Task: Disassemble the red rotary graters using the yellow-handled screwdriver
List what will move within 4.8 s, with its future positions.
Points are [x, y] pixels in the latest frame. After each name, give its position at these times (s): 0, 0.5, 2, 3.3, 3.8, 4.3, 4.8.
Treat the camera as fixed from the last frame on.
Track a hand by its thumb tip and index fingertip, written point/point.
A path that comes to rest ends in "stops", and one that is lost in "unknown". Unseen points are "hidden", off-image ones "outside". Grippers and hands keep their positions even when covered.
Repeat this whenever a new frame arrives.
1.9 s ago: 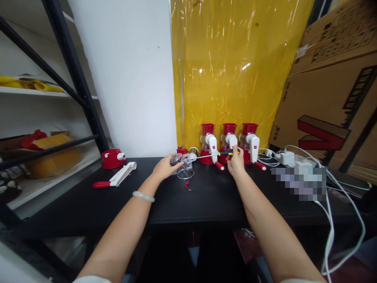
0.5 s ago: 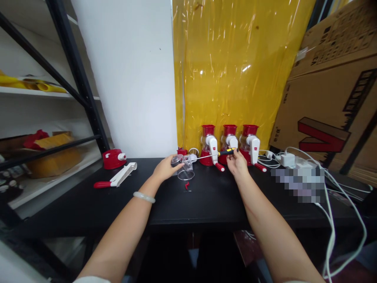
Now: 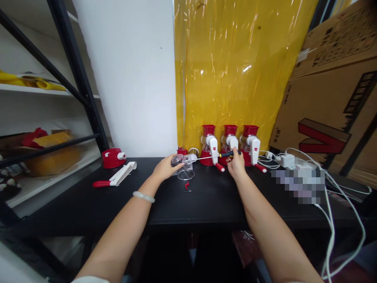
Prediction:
right hand: [236, 145]/[235, 151] [236, 149]/[236, 152] [238, 150]/[236, 151] [242, 147]/[236, 151] [238, 148]/[238, 152] [241, 149]/[235, 151] [242, 151]/[237, 152]

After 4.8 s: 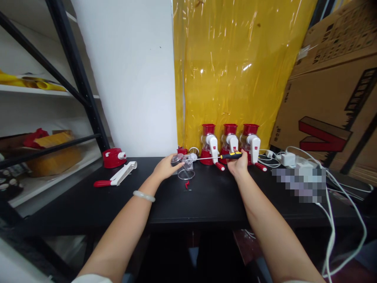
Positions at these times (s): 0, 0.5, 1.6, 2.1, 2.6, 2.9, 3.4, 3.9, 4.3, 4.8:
right hand: [242, 150]/[237, 151] [245, 146]/[239, 153] [237, 149]/[236, 149] [238, 147]/[237, 151] [236, 150]/[235, 149] [237, 146]/[237, 150] [235, 148]/[237, 150] [236, 145]/[236, 148] [239, 148]/[236, 149] [236, 146]/[236, 150]

